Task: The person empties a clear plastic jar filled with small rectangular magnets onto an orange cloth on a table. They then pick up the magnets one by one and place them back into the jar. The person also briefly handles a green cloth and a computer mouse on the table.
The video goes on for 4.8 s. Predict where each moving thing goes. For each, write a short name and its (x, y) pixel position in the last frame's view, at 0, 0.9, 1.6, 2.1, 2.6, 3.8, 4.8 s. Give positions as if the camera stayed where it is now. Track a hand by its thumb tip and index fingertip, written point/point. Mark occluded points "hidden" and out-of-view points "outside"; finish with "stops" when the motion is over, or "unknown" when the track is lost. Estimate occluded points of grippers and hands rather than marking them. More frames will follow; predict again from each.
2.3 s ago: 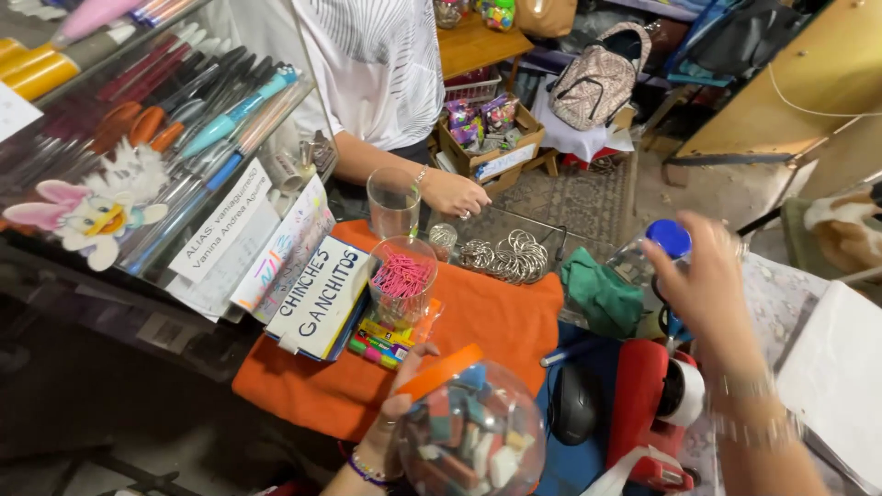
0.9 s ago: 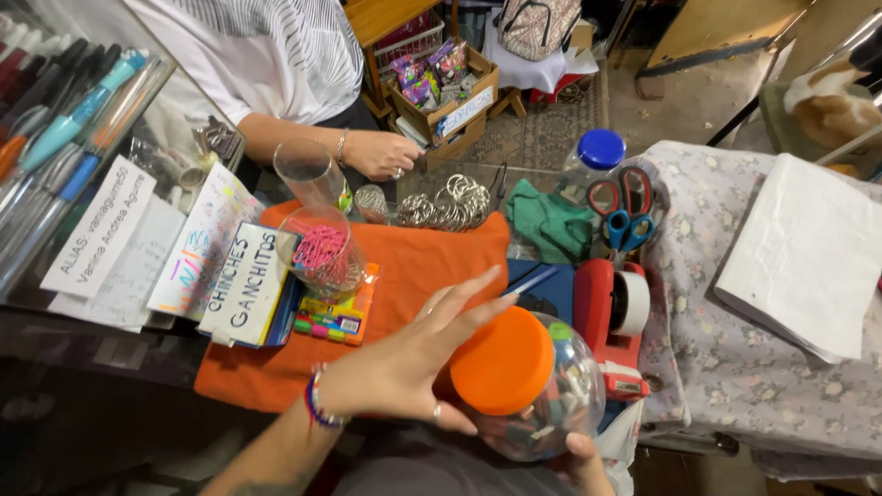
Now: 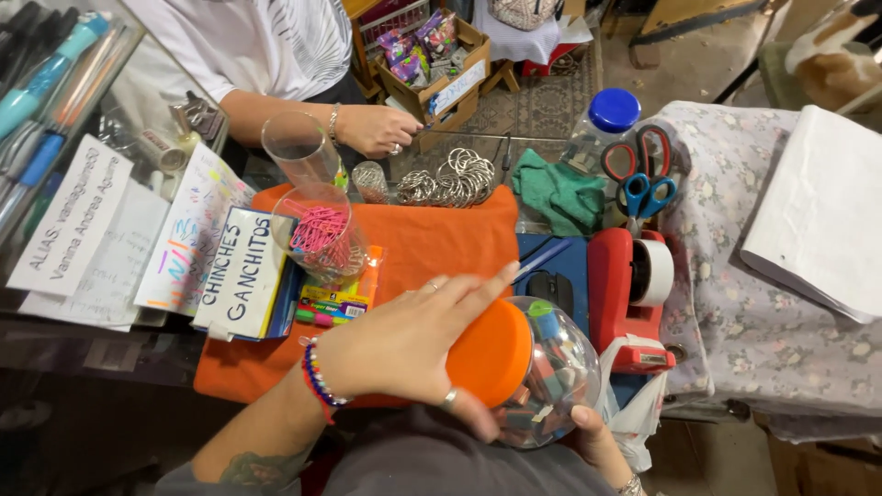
round clear plastic jar: (535, 375) (540, 380) (550, 386) (531, 388) (532, 411) (552, 393) hidden
round orange lid: (489, 353) (469, 353) (422, 252) (422, 252) (422, 252) (422, 252) (432, 262)
small green and blue sharpener: (543, 318) (545, 323) (540, 327) (522, 328) (532, 341) (476, 312) (513, 206)
left hand: (487, 425)/(512, 267) (471, 418)/(507, 300) (476, 305)/(486, 267) (549, 413)/(568, 389) (529, 429)/(557, 383) (479, 393)/(524, 353) (441, 299)/(414, 222)
right hand: (571, 407)/(525, 351) (578, 410)/(549, 347) (626, 371)/(586, 349) (609, 382)/(550, 364) (605, 418)/(543, 383) (628, 428)/(551, 402) unknown

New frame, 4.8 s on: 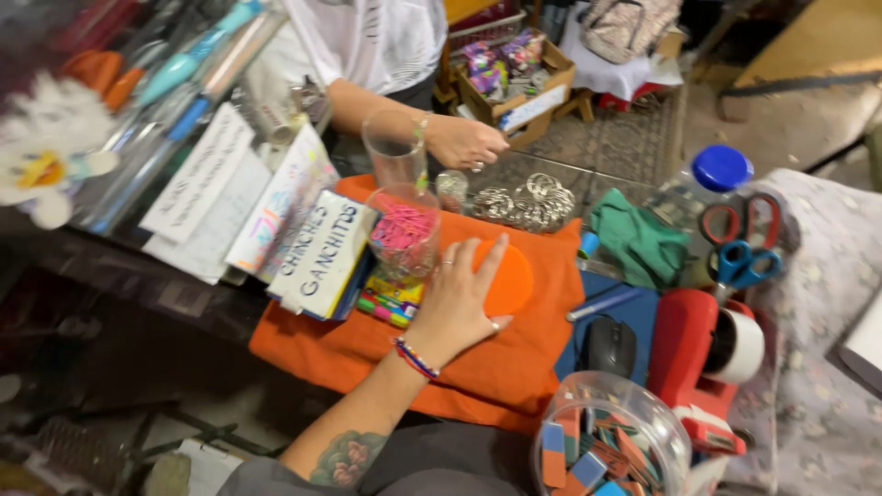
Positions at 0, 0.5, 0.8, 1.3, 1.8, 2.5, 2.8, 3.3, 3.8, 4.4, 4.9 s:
round clear plastic jar: hidden hidden hidden (568, 351) (571, 317) (569, 309) (572, 328) (592, 354) (593, 363) (611, 369) (601, 386)
round orange lid: (496, 280) (332, 220) (320, 237) (313, 244) stops
left hand: (499, 319)/(491, 238) (359, 283)/(315, 209) (355, 281)/(310, 211) (496, 383)/(471, 304) (466, 334)/(447, 300) (455, 338)/(441, 341) (459, 330)/(458, 312) (514, 340)/(515, 307) (528, 342)/(530, 317) (480, 311)/(484, 276) (492, 328)/(494, 313)

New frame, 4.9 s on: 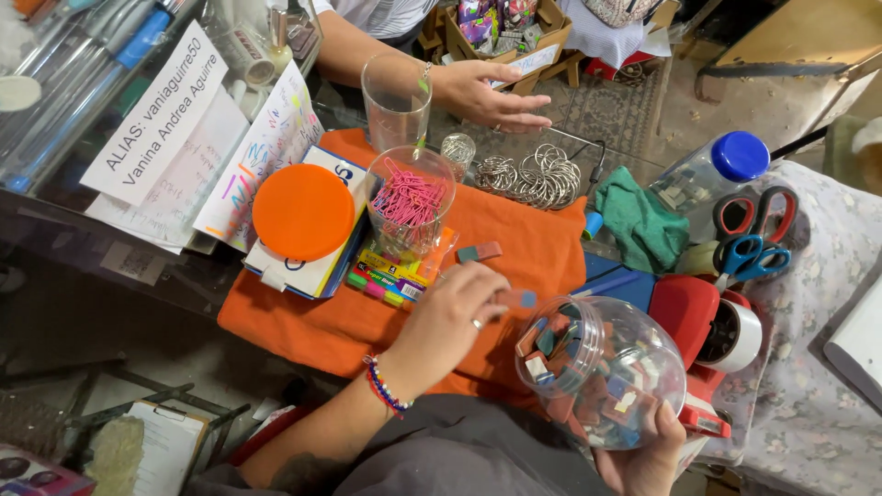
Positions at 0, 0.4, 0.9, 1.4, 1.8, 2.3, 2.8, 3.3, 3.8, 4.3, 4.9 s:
round clear plastic jar: (604, 372) (605, 377) (591, 382) (599, 378) (604, 382) (599, 384) (594, 387) (609, 404) (628, 411) (625, 405) (632, 410)
glass of pink paper clips: (408, 201) (408, 201) (408, 201) (408, 201) (408, 201) (416, 182) (399, 227) stops
red and blue rectangular block: hidden hidden hidden hidden (505, 256) (508, 260) (508, 260) (522, 253) (532, 248) (551, 228) (551, 228)
left hand: (503, 313)/(508, 299) (541, 340)/(537, 328) (541, 354)/(522, 343) (495, 281)/(495, 286) (461, 271)/(487, 249) (428, 227)/(424, 210) (385, 273)/(395, 266) (493, 270)/(510, 263) (505, 236)/(516, 240) (471, 261)/(479, 262) (523, 258)/(533, 244)
right hand: (664, 401)/(629, 356) (669, 406)/(632, 360) (635, 427)/(605, 396) (646, 417)/(616, 394) (654, 420)/(622, 388) (649, 423)/(617, 393) (645, 420)/(614, 392) (669, 452)/(642, 400) (699, 452)/(670, 401) (694, 444)/(640, 393) (693, 452)/(644, 398)

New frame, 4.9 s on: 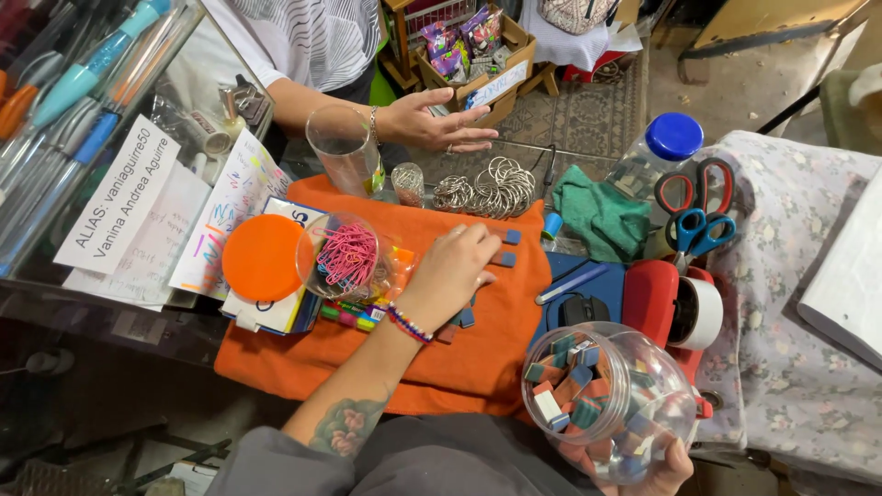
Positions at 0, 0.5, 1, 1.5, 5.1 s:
red and blue rectangular block: hidden hidden hidden (497, 282) (486, 261)
red and green rectangular block: (432, 270) (432, 270) (432, 270) (432, 270) (460, 230)
left hand: (482, 267)/(487, 253) (469, 250)/(471, 247) (473, 325)/(461, 288) (487, 300)/(487, 295) (443, 239)/(454, 222)
right hand: (674, 437)/(623, 388) (660, 434)/(624, 388) (660, 433)/(638, 380) (670, 440)/(644, 431) unknown

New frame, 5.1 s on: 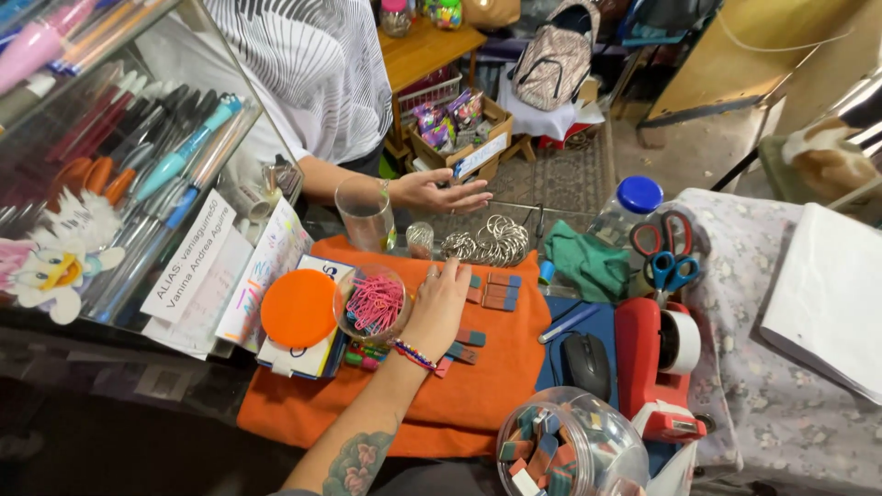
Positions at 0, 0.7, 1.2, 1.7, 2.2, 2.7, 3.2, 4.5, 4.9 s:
red and green rectangular block: (470, 338) (470, 338) (470, 338) (470, 338) (477, 340) (483, 314) (505, 344) (475, 304) (472, 304)
left hand: (456, 290)/(466, 275) (466, 290)/(467, 290) (466, 282)/(460, 278) (443, 292)/(449, 283) (468, 342)/(463, 337) (467, 307)/(480, 294) (487, 346)/(500, 336) (442, 308)/(461, 300) (442, 304)/(457, 297)

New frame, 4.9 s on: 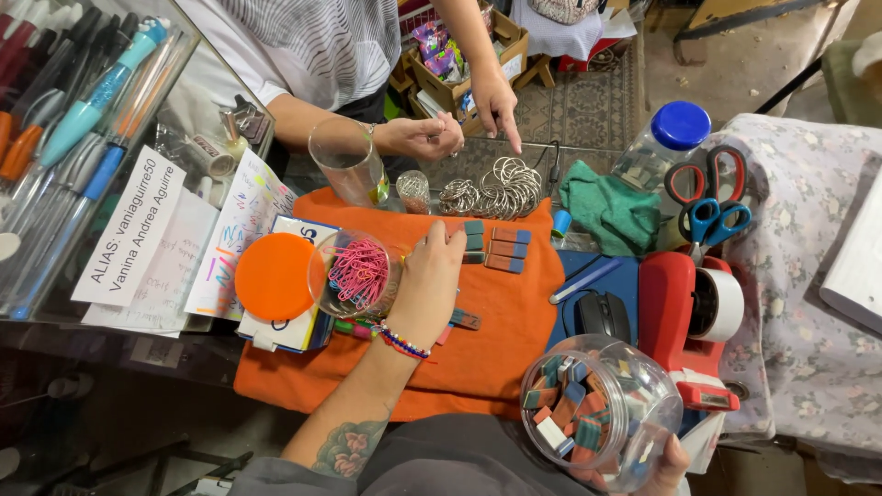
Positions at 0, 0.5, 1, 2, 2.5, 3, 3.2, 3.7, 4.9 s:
red and green rectangular block: (464, 320) (464, 320) (464, 320) (468, 305) (461, 290) (466, 274) stops
red and blue rectangular block: hidden hidden (448, 299) hidden hidden hidden (451, 326) (462, 329) (468, 305)
left hand: (438, 259)/(454, 251) (435, 262)/(453, 244) (441, 318)/(443, 305) (457, 312)/(454, 310) (467, 302)/(454, 268) (458, 286)/(447, 266) (446, 299)/(444, 281) (458, 349)/(449, 329) (444, 305)/(451, 302)

